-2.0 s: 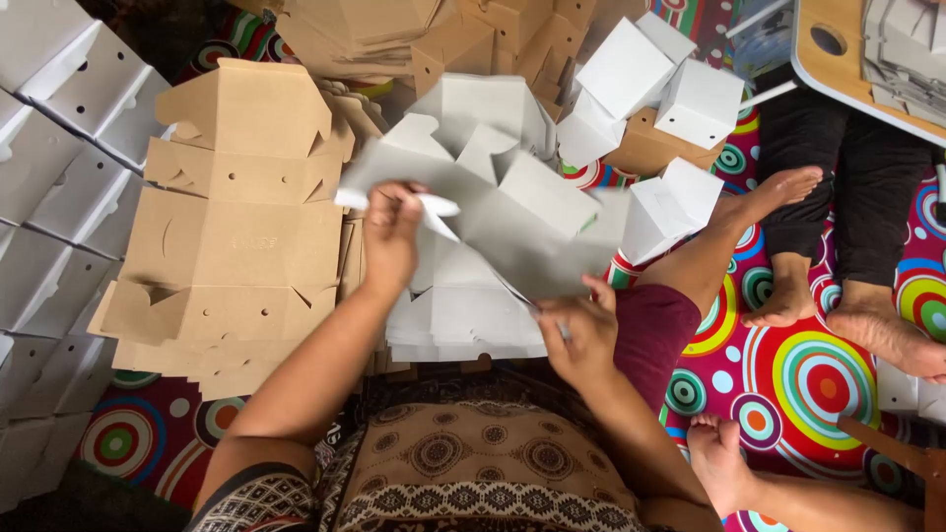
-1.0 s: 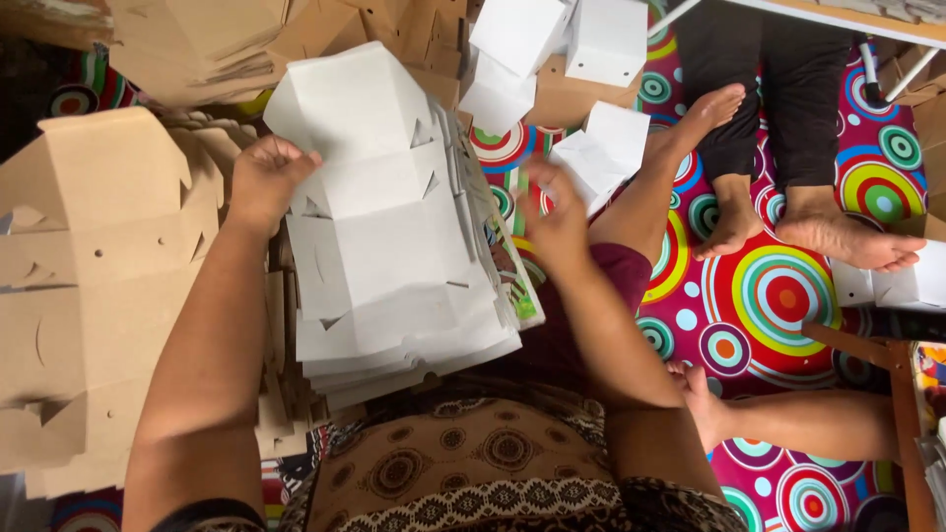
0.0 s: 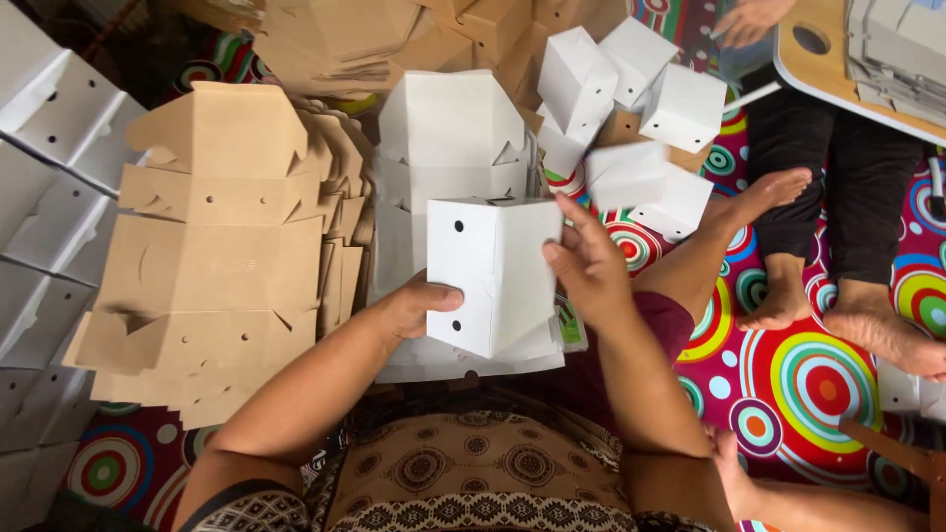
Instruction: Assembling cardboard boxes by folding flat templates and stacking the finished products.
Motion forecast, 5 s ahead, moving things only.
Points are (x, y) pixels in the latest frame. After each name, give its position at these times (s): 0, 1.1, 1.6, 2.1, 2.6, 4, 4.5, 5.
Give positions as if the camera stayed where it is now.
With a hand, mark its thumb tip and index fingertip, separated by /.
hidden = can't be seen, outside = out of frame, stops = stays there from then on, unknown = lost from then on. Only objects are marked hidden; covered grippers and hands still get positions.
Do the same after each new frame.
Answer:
white cardboard box: (491, 273) (463, 271) (433, 254) (436, 230) (428, 238) (468, 207) (446, 239) (458, 243)
left hand: (452, 303)/(489, 271) (472, 334)/(428, 241) (414, 258)/(367, 217) (366, 255)/(387, 230) (354, 250)/(392, 243) (452, 303)/(471, 275) (449, 270)/(453, 270) (451, 271)/(456, 276)
right hand: (554, 250)/(566, 193) (530, 285)/(515, 270) (498, 307)/(507, 293) (573, 240)/(581, 226) (519, 268)/(523, 269) (466, 273)/(467, 281) (495, 270)/(493, 274) (540, 256)/(533, 259)

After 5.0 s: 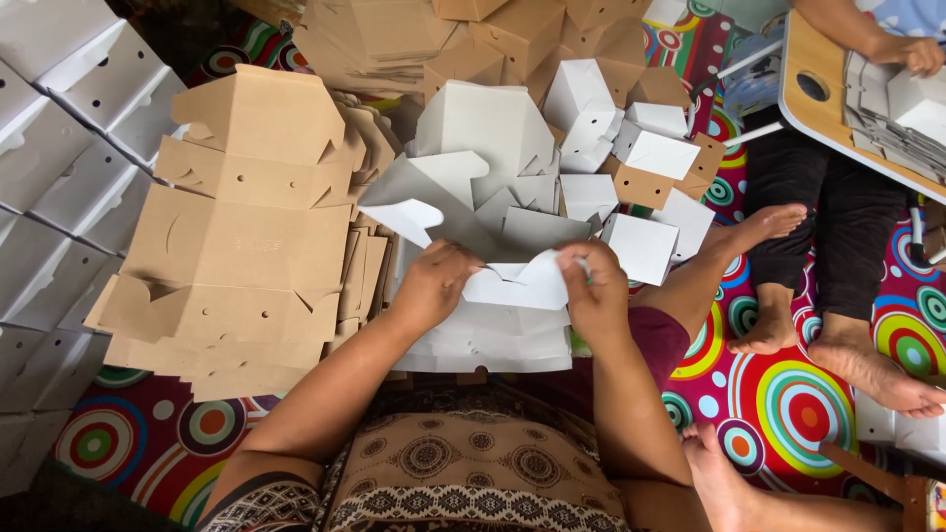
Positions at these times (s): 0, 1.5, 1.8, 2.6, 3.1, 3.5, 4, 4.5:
white cardboard box: (488, 236) (537, 291) (528, 312) (487, 213) (521, 210) (514, 205) (529, 197) (572, 184)
left hand: (478, 263)/(482, 268) (325, 198)/(312, 186) (396, 188)/(401, 171) (409, 154)/(378, 126) (400, 129)/(388, 70) (489, 158)/(462, 129) (488, 178)/(458, 140) (492, 173)/(462, 133)
right hand: (565, 255)/(559, 257) (618, 341)/(604, 343) (663, 341)/(667, 335) (475, 277)/(476, 251) (540, 225)/(575, 185) (485, 203)/(511, 129) (480, 207)/(501, 147) (497, 337)/(491, 297)

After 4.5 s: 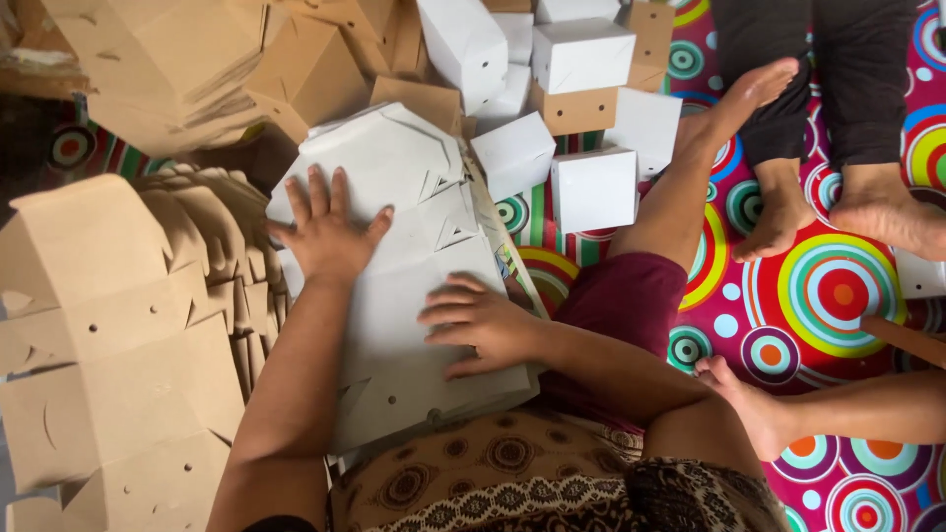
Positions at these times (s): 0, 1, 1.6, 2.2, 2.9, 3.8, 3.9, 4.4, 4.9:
white cardboard box: (396, 281) (329, 323) stops
white cardboard box: (596, 191) (566, 185) (364, 356) (386, 341) (395, 359) (384, 315) (397, 318) (376, 327) (349, 314)
left hand: (386, 208)/(340, 175) (498, 383)/(504, 327) (331, 390)/(305, 277) (371, 349)/(356, 313) (333, 353)/(374, 328) (302, 349)/(388, 333) (295, 353)/(383, 333) (288, 373)/(375, 338) (317, 372)/(352, 308)
right hand: (446, 387)/(429, 344) (570, 202)/(623, 169) (454, 367)/(439, 296) (454, 336)/(438, 331) (501, 260)/(501, 274) (447, 323)/(436, 327) (451, 322)/(450, 325) (446, 355)/(451, 358) (403, 392)/(393, 347)

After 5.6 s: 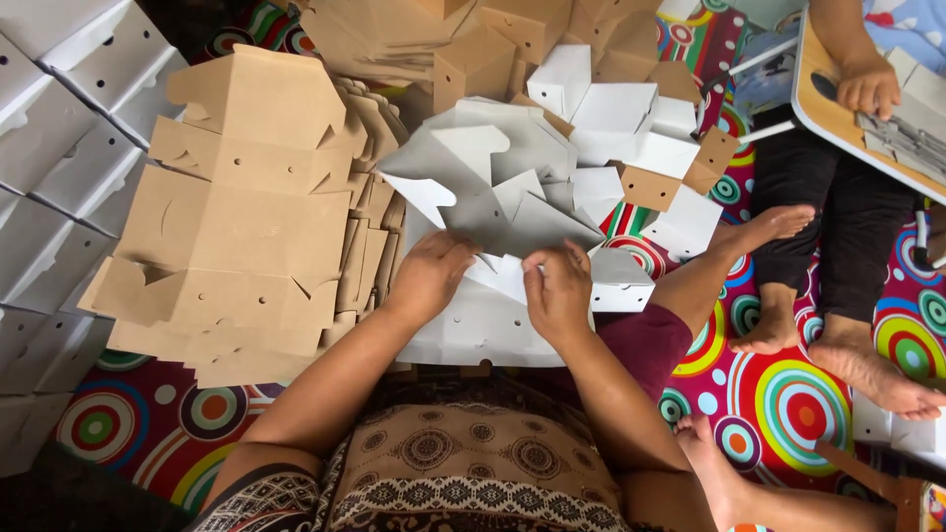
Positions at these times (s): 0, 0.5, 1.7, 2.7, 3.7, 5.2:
white cardboard box: (495, 222) (501, 229) (529, 209) (531, 204) (492, 328) (492, 328)
white cardboard box: (619, 281) (619, 281) (619, 281) (619, 281) (683, 193) (452, 216)
left hand: (476, 255)/(479, 245) (480, 262)/(482, 266) (417, 165)/(424, 153) (515, 326)/(516, 282) (513, 307)/(489, 217) (441, 274)/(353, 215)
right hand: (527, 263)/(527, 264) (539, 272)/(539, 277) (443, 359)/(427, 336) (614, 280)/(632, 269) (710, 243)/(817, 189) (555, 276)/(567, 288)

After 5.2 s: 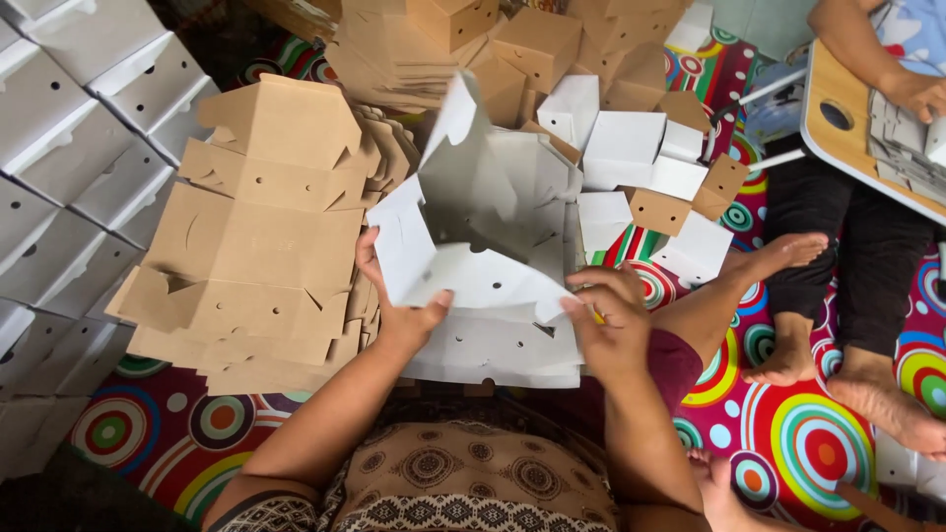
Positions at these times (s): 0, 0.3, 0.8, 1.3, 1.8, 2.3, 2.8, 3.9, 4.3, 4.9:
white cardboard box: (466, 236) (483, 247) (506, 250) (501, 237) (526, 245) (511, 239) (506, 239) (492, 177) stops
white cardboard box: (603, 220) (603, 220) (603, 220) (603, 220) (603, 220) (603, 220) (600, 209) (498, 289) (479, 308) (464, 265)
left hand: (452, 292)/(371, 232) (510, 318)/(442, 267) (480, 288)/(489, 263) (489, 291)/(480, 297) (438, 222)/(432, 223) (449, 180)/(430, 159) (507, 356)/(514, 301) (390, 293)/(483, 274) (449, 324)/(440, 234) (426, 278)/(408, 235)
right hand: (563, 299)/(574, 311) (502, 287)/(514, 265) (522, 290)/(513, 296) (518, 306)/(516, 312) (559, 327)/(556, 315) (453, 363)/(438, 352) (595, 233)/(586, 190) (555, 310)/(536, 280) (524, 331)/(536, 261) (504, 316)/(514, 298)

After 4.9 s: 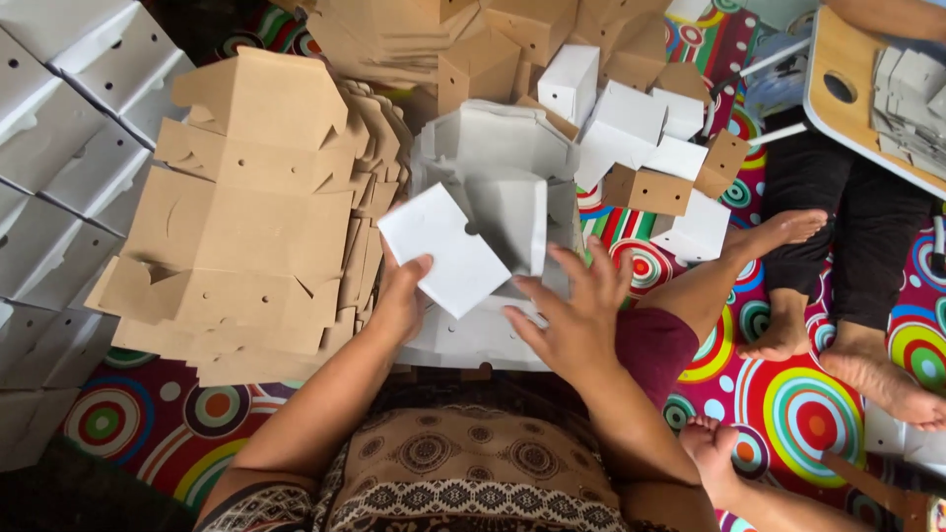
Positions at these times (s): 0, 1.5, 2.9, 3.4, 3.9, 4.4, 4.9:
white cardboard box: (466, 248) (454, 234) (491, 214) (533, 215) (472, 206) (475, 227) (468, 223)
left hand: (427, 262)/(407, 218) (378, 250)/(414, 234) (455, 251)/(452, 242) (429, 154)/(425, 151) (378, 142)/(369, 125) (489, 311)/(501, 243) (485, 309)/(498, 260)
right hand: (508, 301)/(519, 283) (516, 293)/(518, 269) (545, 252)/(538, 252) (642, 330)/(639, 339) (395, 347)/(389, 332) (596, 197)/(621, 190) (603, 204)/(632, 214)

